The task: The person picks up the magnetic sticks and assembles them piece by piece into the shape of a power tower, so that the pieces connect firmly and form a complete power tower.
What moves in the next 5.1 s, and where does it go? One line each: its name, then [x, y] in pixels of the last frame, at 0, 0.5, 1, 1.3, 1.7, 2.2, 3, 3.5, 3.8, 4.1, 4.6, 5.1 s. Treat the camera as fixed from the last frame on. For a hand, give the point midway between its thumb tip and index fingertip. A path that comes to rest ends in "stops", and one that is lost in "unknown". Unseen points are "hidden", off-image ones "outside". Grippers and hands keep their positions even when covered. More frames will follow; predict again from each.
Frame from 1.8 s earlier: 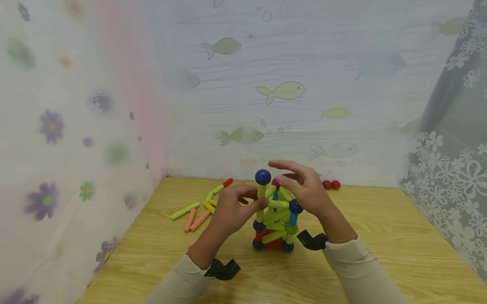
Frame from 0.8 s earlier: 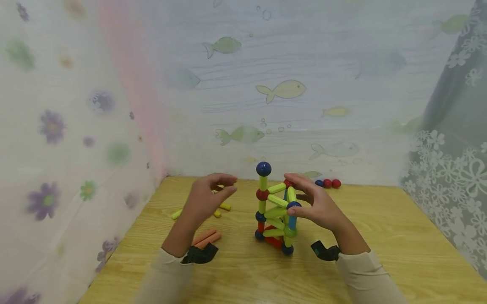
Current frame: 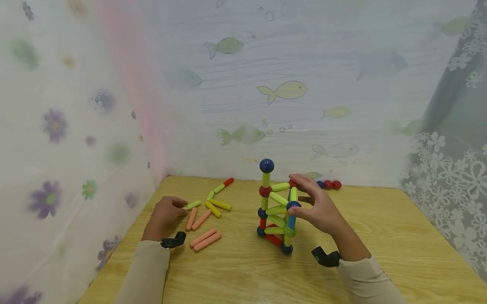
magnetic stick tower: [277, 215] [276, 214] [276, 214] [276, 214] [272, 218] [274, 225] stops
blue magnetic ball: [320, 184] [320, 184] [320, 184] [320, 184] [320, 184] [320, 184] [319, 186] [316, 190] [319, 200] [315, 189] [289, 186] [284, 189]
short lime green magnetic stick: [185, 208] [189, 198] [206, 195] [220, 192] [252, 185] [280, 199] [280, 202] stops
left hand: [186, 208] [185, 201] [183, 203] [187, 193] [251, 186] [279, 198] [282, 211] stops

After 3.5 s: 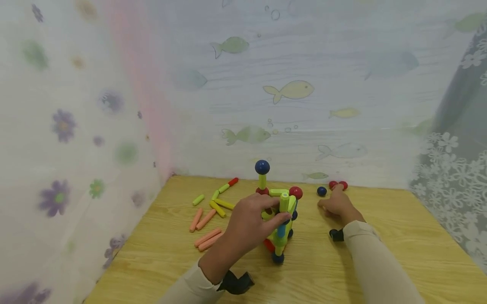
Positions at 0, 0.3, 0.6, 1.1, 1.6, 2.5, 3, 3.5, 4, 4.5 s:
magnetic stick tower: [282, 225] [281, 226] [282, 225] [282, 225] [282, 223] [277, 214] [273, 213] [273, 213] [284, 217] [284, 217]
blue magnetic ball: [263, 167] [263, 167] [263, 167] [263, 167] [263, 167] [290, 158] stops
blue magnetic ball: [322, 191] [325, 201] [321, 189] [294, 185] [289, 188] [263, 172] stops
short lime green magnetic stick: [284, 203] [284, 202] [284, 202] [285, 204] [286, 205] [263, 187] [260, 183] stops
short lime green magnetic stick: [199, 199] [199, 199] [199, 199] [199, 199] [199, 199] [199, 199] [200, 191] [244, 170] [295, 195] [292, 199]
left hand: [286, 212] [286, 210] [287, 210] [287, 213] [287, 214] [201, 192] [200, 190] [242, 175] [292, 196] [295, 207]
right hand: [324, 195] [318, 199] [314, 188] [297, 185] [293, 189] [291, 211] [286, 212] [286, 212] [289, 211] [297, 228]

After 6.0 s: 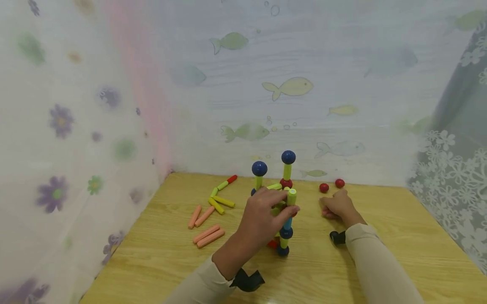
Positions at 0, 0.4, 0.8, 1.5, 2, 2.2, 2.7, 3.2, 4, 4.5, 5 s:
magnetic stick tower: [283, 216] [283, 215] [284, 215] [283, 215] [278, 212] [274, 210] [278, 208] [279, 208] [279, 208] [279, 210] [281, 211]
red magnetic ball: [324, 187] [326, 196] [322, 179] [297, 183] [296, 185] [295, 184] [304, 181] stops
short lime green magnetic stick: [291, 198] [291, 197] [291, 198] [292, 199] [292, 198] [292, 198] [299, 195] stops
long orange magnetic stick: [205, 216] [205, 216] [205, 216] [205, 216] [205, 216] [205, 216] [203, 213] [202, 212] [249, 191] [276, 195] [287, 188]
left hand: [293, 208] [294, 208] [295, 207] [293, 209] [281, 207] [249, 210] [212, 213] [199, 216] [246, 194] [275, 198] [282, 192]
right hand: [326, 197] [318, 197] [315, 179] [298, 184] [284, 198] [281, 203] [287, 204] [289, 207] [286, 209] [286, 207] [290, 205]

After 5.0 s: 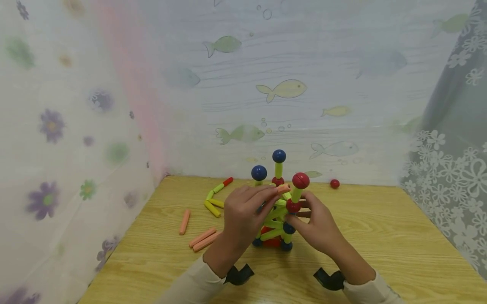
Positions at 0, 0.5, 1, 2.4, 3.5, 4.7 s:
blue magnetic ball: [279, 156] [279, 156] [279, 156] [280, 156] [304, 165] [302, 171]
blue magnetic ball: [259, 173] [259, 173] [259, 173] [255, 170] [275, 151] [278, 152]
red magnetic ball: [301, 180] [301, 180] [301, 180] [292, 182] [264, 168] [259, 167]
short lime green magnetic stick: [259, 183] [259, 183] [259, 183] [255, 184] [274, 164] [277, 166]
short lime green magnetic stick: [296, 195] [296, 195] [296, 195] [289, 197] [265, 183] [260, 183]
long orange magnetic stick: [280, 190] [280, 189] [275, 189] [270, 190] [271, 175] [270, 174]
long yellow magnetic stick: [212, 208] [212, 208] [212, 208] [212, 208] hidden [243, 196]
left hand: [277, 193] [271, 196] [260, 201] [258, 198] [235, 197] [242, 193]

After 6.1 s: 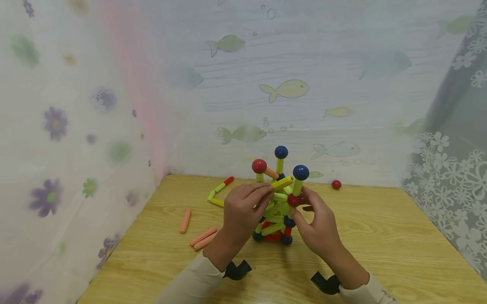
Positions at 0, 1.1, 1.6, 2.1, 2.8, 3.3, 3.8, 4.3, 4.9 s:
blue magnetic ball: [301, 172] [297, 176] [279, 178] [266, 172] [260, 168] stops
blue magnetic ball: [282, 152] [290, 152] [306, 164] [306, 169] [301, 173] stops
red magnetic ball: [259, 165] [259, 161] [272, 154] [280, 152] stops
short lime green magnetic stick: [280, 166] [288, 166] [303, 178] [302, 184] [297, 188] stops
short lime green magnetic stick: [259, 178] [259, 175] [270, 169] [278, 166] stops
long orange magnetic stick: [272, 173] [277, 171] [287, 173] stops
long yellow magnetic stick: [282, 183] [276, 182] hidden hidden [272, 175] stops
long yellow magnetic stick: [218, 203] [218, 203] [218, 203] [218, 203] [222, 207] [226, 205] [247, 184] [269, 194] [276, 187]
left hand: [271, 191] [264, 193] [273, 194] [266, 195] [218, 203] [227, 204] [246, 184] [266, 197] [268, 197]
right hand: [292, 196] [287, 202] [295, 202] [288, 208] [285, 215] stops

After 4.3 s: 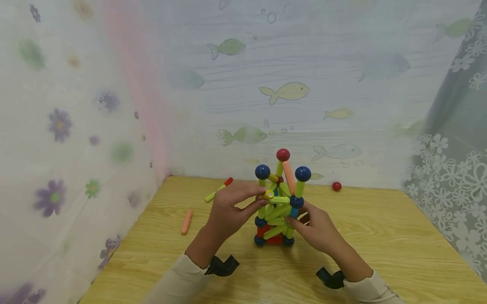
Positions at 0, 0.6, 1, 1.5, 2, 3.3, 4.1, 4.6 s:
long yellow magnetic stick: [269, 195] [276, 188] stops
short lime green magnetic stick: [210, 197] [210, 197] [210, 197] [210, 197] [210, 197] [219, 192] [252, 145] [279, 165]
left hand: [266, 198] [268, 198] [267, 196] [254, 192] [212, 204] [214, 200] [247, 151] [273, 167]
right hand: [284, 215] [285, 215] [290, 203] stops

